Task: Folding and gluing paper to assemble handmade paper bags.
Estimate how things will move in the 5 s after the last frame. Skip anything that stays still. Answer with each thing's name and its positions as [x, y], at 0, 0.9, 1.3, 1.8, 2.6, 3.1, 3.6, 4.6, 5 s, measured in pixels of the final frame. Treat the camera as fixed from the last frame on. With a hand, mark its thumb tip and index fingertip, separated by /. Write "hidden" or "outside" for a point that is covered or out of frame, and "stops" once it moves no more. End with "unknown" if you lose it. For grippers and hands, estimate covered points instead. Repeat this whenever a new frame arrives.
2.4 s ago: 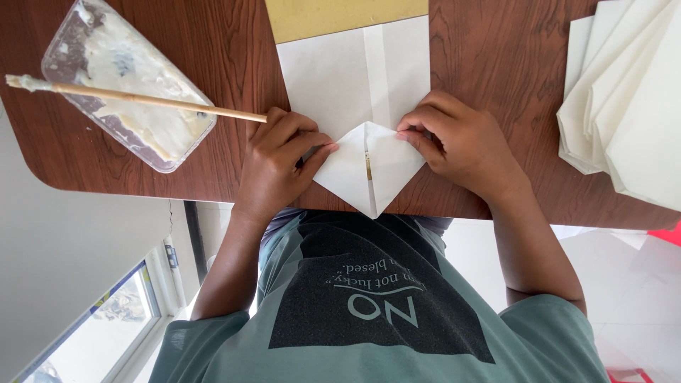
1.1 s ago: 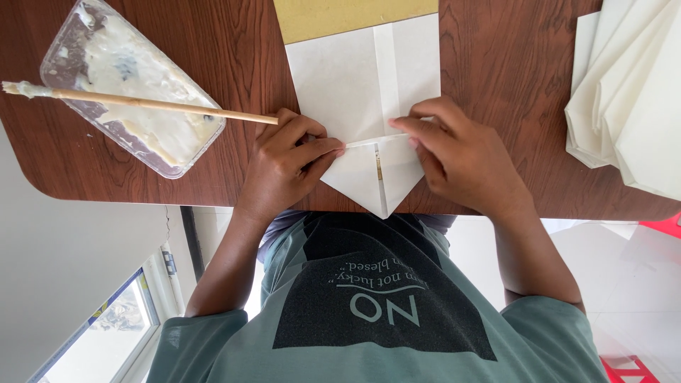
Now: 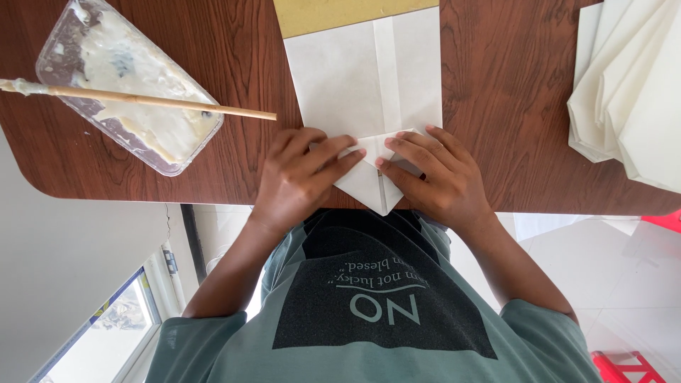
white paper bag: [368, 101] [370, 105] [369, 106] [372, 113] [358, 122] [359, 117] [358, 113] stops
left hand: [340, 152]/[357, 158] [355, 181]/[376, 160] [364, 179]/[369, 166] [361, 197]/[371, 165] [353, 209]/[346, 203] [348, 204]/[346, 206] [345, 202]/[338, 198] [340, 181]/[360, 174] [342, 182]/[361, 173]
right hand: [388, 165]/[380, 167] [386, 182]/[377, 164] [380, 185]/[380, 165] [393, 211]/[390, 187] [377, 203]/[388, 202] [384, 200]/[392, 196] [380, 193]/[385, 185] [371, 169]/[392, 176] [365, 172]/[395, 172]

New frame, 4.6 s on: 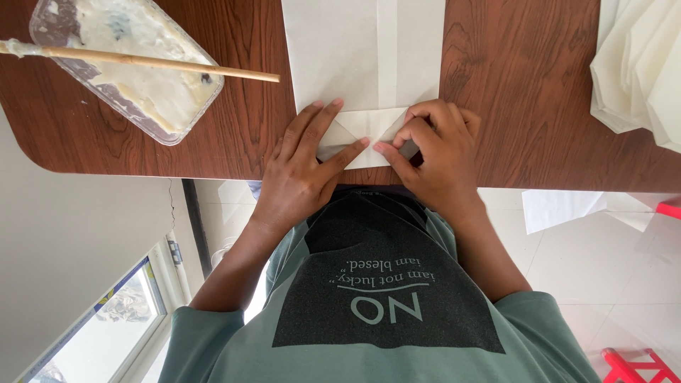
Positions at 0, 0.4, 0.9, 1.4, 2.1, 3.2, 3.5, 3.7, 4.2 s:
white paper bag: [366, 72] [365, 75] [363, 73] [363, 76] [378, 87] [429, 25] stops
wooden glue brush: [136, 62] [136, 62] [136, 62] [136, 62] [136, 62] [136, 62] [154, 57] outside [334, 15]
clear plastic glue container: [127, 60] [127, 60] [127, 60] [127, 60] [127, 60] [127, 60] [132, 51] [138, 44] [173, 48]
left hand: [345, 152]/[366, 143] [347, 152]/[367, 142] [328, 150]/[357, 138] [360, 170]/[347, 139] [374, 148]/[340, 83] [176, 150]/[166, 146] [233, 149]/[217, 135] [249, 166]/[238, 150] [210, 116]/[47, 15]
right hand: [378, 138]/[401, 145] [371, 141]/[403, 141] [394, 136]/[403, 137] [368, 180]/[394, 126] [439, 114]/[465, 79] [236, 102]/[220, 31] [226, 33]/[218, 27] outside [513, 40]/[473, 32]

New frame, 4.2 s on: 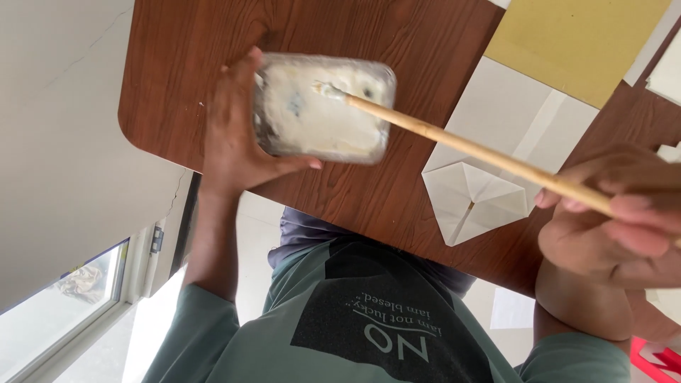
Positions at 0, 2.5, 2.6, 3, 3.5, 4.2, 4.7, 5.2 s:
wooden glue brush: [490, 156] hidden [654, 214] [603, 341] [547, 335] [578, 360] [576, 358] [557, 340]
clear plastic glue container: [322, 109] [300, 78] stops
left hand: [321, 164]/[254, 61] [350, 171]/[297, 98] [372, 187]/[359, 142] [467, 207]/[482, 195] [467, 211]/[483, 196] [469, 214]/[484, 196] [468, 213]/[483, 195] [455, 203]/[484, 196]

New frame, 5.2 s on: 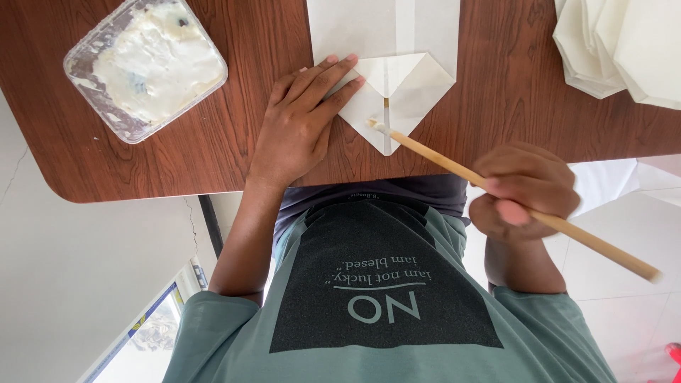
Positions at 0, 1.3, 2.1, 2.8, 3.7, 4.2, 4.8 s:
wooden glue brush: [500, 193] [534, 209] [509, 210] [519, 208] [503, 205] [525, 220] [521, 212]
right hand: [512, 214]/[491, 185] [577, 261]/[573, 215] [535, 250]/[524, 217] [551, 250]/[536, 215] [527, 235]/[500, 203] [550, 245]/[514, 215] [559, 246]/[524, 210]

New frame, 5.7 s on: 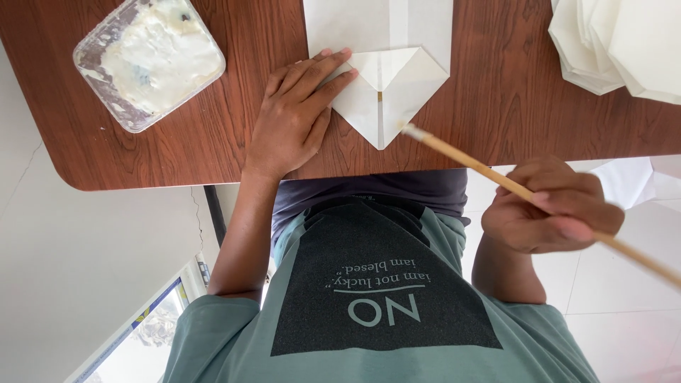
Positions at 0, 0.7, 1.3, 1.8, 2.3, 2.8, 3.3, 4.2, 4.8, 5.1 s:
wooden glue brush: [537, 199] [495, 143] [179, 109] [144, 73] stops
left hand: [327, 101]/[354, 72] [359, 128]/[352, 86] [109, 116]/[115, 110] [86, 58]/[85, 56] [202, 115]/[204, 106] [333, 115]/[342, 94] [344, 125]/[342, 100] [347, 109]/[360, 95] [355, 101]/[357, 86] [354, 99]/[352, 91]
right hand: [584, 229]/[561, 201] [557, 153]/[534, 133] [260, 61]/[263, 68] [216, 58]/[214, 48] [335, 60]/[346, 57] [380, 150]/[381, 145] [381, 126]/[382, 126] [400, 91]/[415, 91] [379, 76]/[408, 64] [385, 87]/[410, 63]

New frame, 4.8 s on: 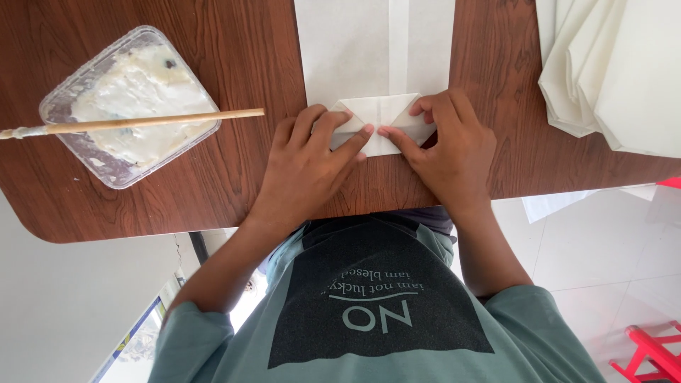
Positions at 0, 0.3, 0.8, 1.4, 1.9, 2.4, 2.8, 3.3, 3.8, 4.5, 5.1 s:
white paper bag: [376, 64] [376, 64] [374, 65] [372, 64] [371, 78] [371, 105] [380, 129] [351, 158] [271, 264] [209, 194] [256, 192]
yellow cardboard template: hidden hidden hidden hidden outside [384, 23] [390, 30] [86, 115] outside outside outside
left hand: [363, 150]/[365, 135] [361, 146]/[358, 137] [361, 146]/[365, 130] [363, 153]/[358, 110] [363, 180]/[368, 156] [363, 192]/[364, 188] [371, 225]/[373, 224] [234, 316]/[229, 222] outside outside/[49, 269] outside
right hand: [386, 124]/[417, 116] [393, 136]/[419, 115] [368, 145]/[421, 114] [392, 125]/[413, 112] [411, 183]/[411, 169] [390, 226]/[370, 210] [424, 235]/[367, 184] [420, 258]/[410, 238] [403, 321]/[412, 311] [387, 292]/[373, 245] [388, 239]/[394, 235]

